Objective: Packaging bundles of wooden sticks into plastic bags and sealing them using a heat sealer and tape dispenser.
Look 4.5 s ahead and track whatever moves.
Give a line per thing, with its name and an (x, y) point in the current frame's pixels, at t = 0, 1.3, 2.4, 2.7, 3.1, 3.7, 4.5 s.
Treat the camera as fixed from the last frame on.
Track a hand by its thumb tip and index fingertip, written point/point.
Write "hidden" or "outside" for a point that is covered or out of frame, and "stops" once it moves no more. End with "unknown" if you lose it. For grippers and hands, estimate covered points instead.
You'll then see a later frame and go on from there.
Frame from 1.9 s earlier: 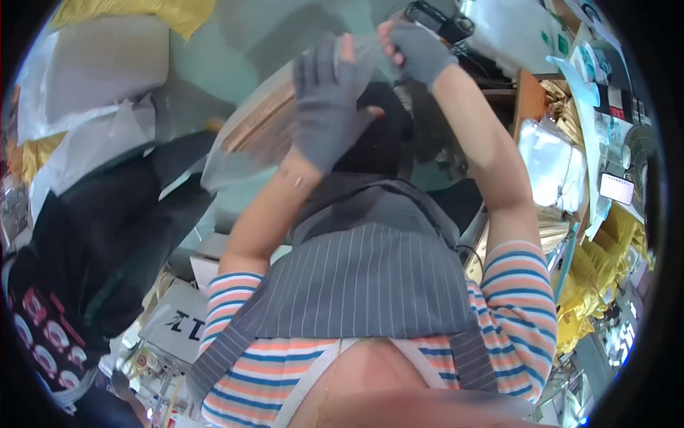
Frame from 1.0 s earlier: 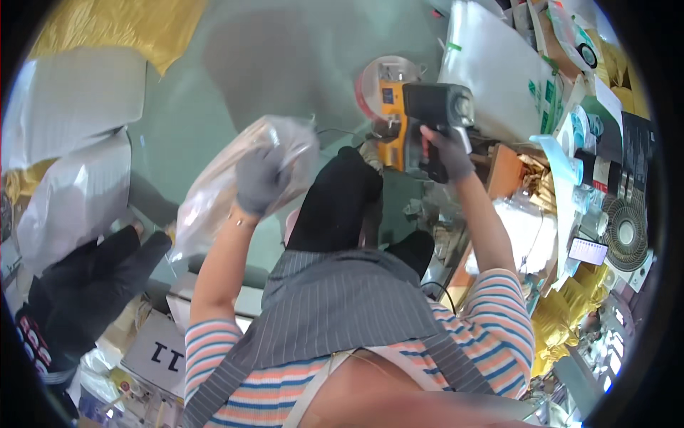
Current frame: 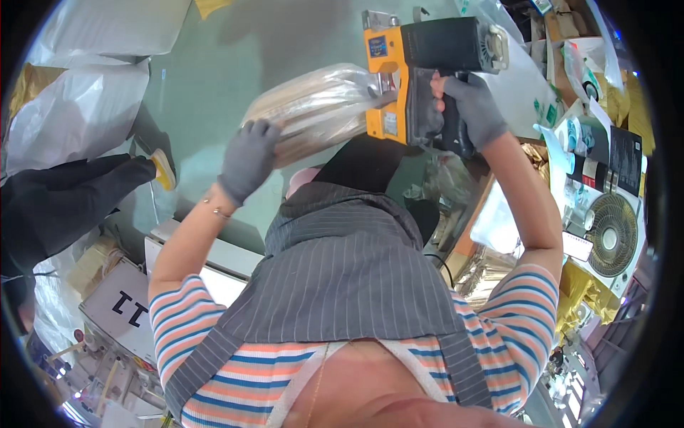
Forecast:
large clear bag filled with stick packs: (312, 112) (235, 182) (314, 84) (301, 81) (271, 94) (405, 154) (405, 154)
orange and black handheld bag stitcher: (427, 77) (279, 163) (476, 88) (434, 82) stops
left hand: (284, 150)/(286, 121) (251, 208)/(251, 199) (248, 85)/(250, 80) (236, 69)/(234, 69) (212, 91)/(205, 81) (477, 223)/(493, 221) (454, 340)/(452, 315)
right hand: (437, 83)/(434, 83) (284, 190)/(285, 177) (478, 73)/(477, 81) (428, 73)/(429, 75) (417, 88)/(421, 85) (431, 383)/(417, 387) (450, 340)/(436, 343)

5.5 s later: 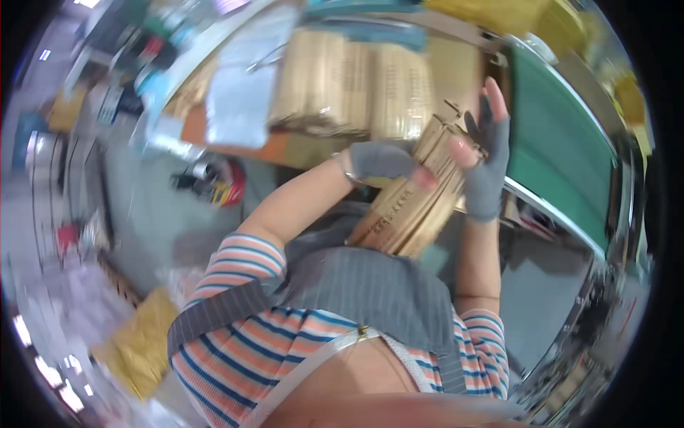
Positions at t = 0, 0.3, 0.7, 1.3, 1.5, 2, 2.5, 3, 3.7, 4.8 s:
bundle of paper-wrapped sticks: (415, 193) (368, 193) (357, 191) (365, 202) (370, 191) (385, 83) (384, 60) (381, 109) (364, 105) (395, 67)
small clear plastic bag: hidden hidden (254, 98) (343, 73) (381, 133) (388, 68) (392, 51) (386, 100) (367, 100) (394, 66)
left hand: (433, 189)/(440, 179) (300, 138)/(302, 137) (186, 83)/(203, 86) (357, 107)/(343, 125) (347, 196)/(330, 194) (284, 78)/(281, 70) outside (385, 72)/(376, 67) (366, 47)/(359, 53) (201, 194)/(205, 190)
right hand: (456, 136)/(488, 85) (363, 134)/(349, 130) (341, 125)/(325, 102) (360, 128)/(348, 103) (392, 174)/(366, 152) (422, 60)/(428, 59) outside (420, 3)/(432, 11) (411, 13)/(416, 16) (308, 115)/(299, 90)

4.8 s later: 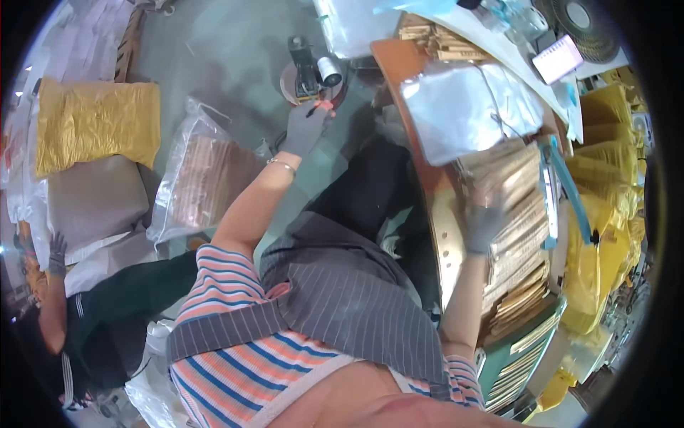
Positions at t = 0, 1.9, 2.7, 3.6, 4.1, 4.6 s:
bundle of paper-wrapped sticks: (504, 203) (504, 203) (504, 203) (492, 186) (484, 212) (455, 209)
small clear plastic bag: (508, 203) (508, 203) (508, 203) (492, 187) (484, 213) (455, 210)
large clear plastic bag: hidden (347, 286) (306, 191) (271, 171) (319, 179) (307, 179)
left hand: (327, 105)/(331, 105) (355, 278)/(356, 260) (210, 128)/(216, 108) (243, 114)/(232, 120) (277, 177)/(279, 155) (282, 147)/(278, 140)
right hand: (475, 200)/(492, 179) (402, 304)/(418, 267) (294, 191)/(288, 162) (513, 225)/(513, 232) (497, 251)/(505, 257) (471, 277)/(453, 238)

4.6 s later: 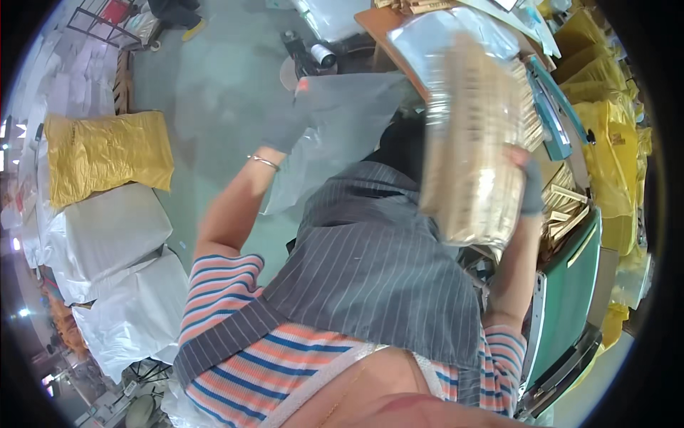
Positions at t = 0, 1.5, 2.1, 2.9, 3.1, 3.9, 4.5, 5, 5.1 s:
large clear plastic bag: (337, 128) (316, 79) (329, 54) stops
bundle of paper-wrapped sticks: (563, 209) (563, 209) (546, 201) (541, 192) (547, 185) (521, 206) (489, 179) (498, 210) (495, 213)
small clear plastic bag: hidden hidden hidden hidden hidden hidden (461, 52) (531, 130) (548, 143)
left hand: (310, 96)/(303, 97) (256, 45)/(256, 41) (555, 173)/(546, 155) (553, 184)/(539, 169) (561, 182)/(547, 177) (533, 203)/(530, 205) (454, 12)/(448, 24) (548, 123)/(536, 133) (554, 177)/(543, 175)
right hand: (514, 147)/(485, 129) (407, 64)/(423, 36) (560, 211)/(563, 224) (554, 189)/(543, 191) (558, 185)/(548, 182) (568, 184)/(568, 164) (524, 144)/(512, 124) (546, 189)/(538, 163) (539, 183)/(538, 157)

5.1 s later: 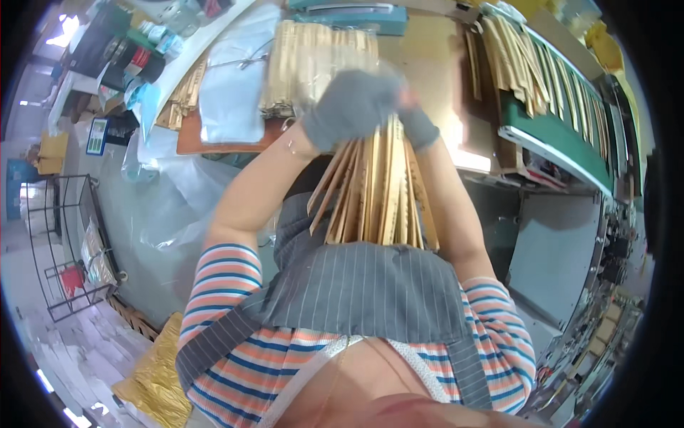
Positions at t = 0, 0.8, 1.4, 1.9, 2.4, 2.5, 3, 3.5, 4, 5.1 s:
teal heat sealer: (347, 14) (347, 14) (347, 14) (347, 14) (329, 1) outside outside (332, 9) stops
large clear plastic bag: (184, 201) (184, 201) (184, 201) (184, 201) (184, 201) (184, 201) (184, 201) (184, 201) (217, 225) (227, 222)
bundle of paper-wrapped sticks: (374, 187) (436, 89) (457, 81) (368, 69) (346, 42) (349, 40) (347, 44) (235, 181) hidden hidden
small clear plastic bag: (337, 70) (431, 73) (457, 72) (375, 69) (352, 56) (354, 55) (349, 58) (261, 155) hidden hidden
stack of bagged stick packs: (353, 51) (353, 51) (353, 51) (353, 51) (353, 51) (353, 51) (353, 51) (364, 77) (148, 194) hidden
stack of bagged stick packs: (291, 62) (291, 62) (291, 62) (291, 62) (291, 62) (291, 62) (291, 62) (291, 62) (291, 62) (321, 68)
left hand: (379, 84)/(374, 92) (382, 50)/(377, 46) (433, 31)/(434, 33) (382, 56)/(380, 46) (352, 27)/(348, 35) (351, 29)/(345, 38) (340, 33)/(337, 39) (255, 138)/(248, 128) (167, 247)/(166, 255) (180, 271)/(195, 276)
right hand: (380, 103)/(360, 77) (486, 60)/(487, 55) (526, 65)/(522, 55) (390, 14)/(407, 17) outside outside outside/(386, 8) (391, 63)/(382, 57) (146, 207)/(132, 182) (329, 57)/(335, 61)

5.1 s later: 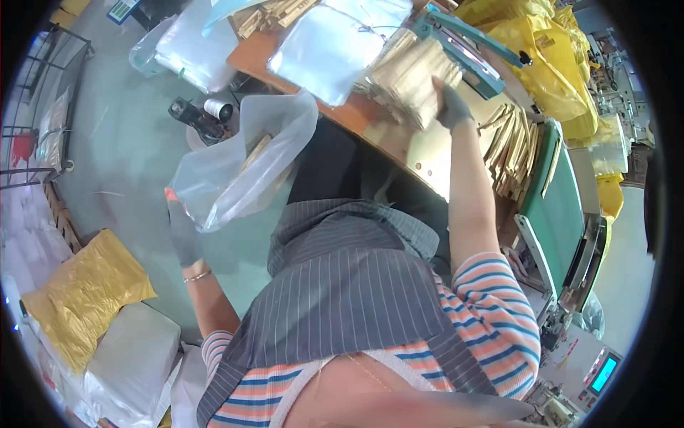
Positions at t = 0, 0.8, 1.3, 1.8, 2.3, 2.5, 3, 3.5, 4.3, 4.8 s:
large clear plastic bag: (244, 160) (219, 186) (248, 175) (198, 119) (211, 125) stops
stack of bagged stick packs: (415, 80) (283, 109) (263, 173) hidden hidden hidden hidden hidden hidden hidden
bundle of paper-wrapped sticks: (511, 150) (511, 150) (511, 150) (511, 150) (492, 145) (496, 141) (523, 114) (463, 163) (415, 178) (431, 197)
small clear plastic bag: hidden hidden hidden hidden hidden hidden hidden hidden (360, 47) (458, 95)
left hand: (168, 190)/(184, 204) (164, 192)/(186, 206) (167, 223)/(178, 216) (147, 187)/(143, 184) (447, 93)/(437, 75) (496, 107)/(475, 105) (507, 141)/(510, 103) (473, 154)/(482, 130) (390, 52)/(385, 66) (482, 123)/(464, 125)
right hand: (432, 79)/(429, 83) (315, 63)/(303, 67) (272, 151)/(269, 147) (314, 8)/outside (518, 143)/(521, 157) (517, 141)/(513, 158) (516, 134)/(515, 116) (492, 124)/(502, 100) (437, 116)/(416, 99) (474, 132)/(451, 111)

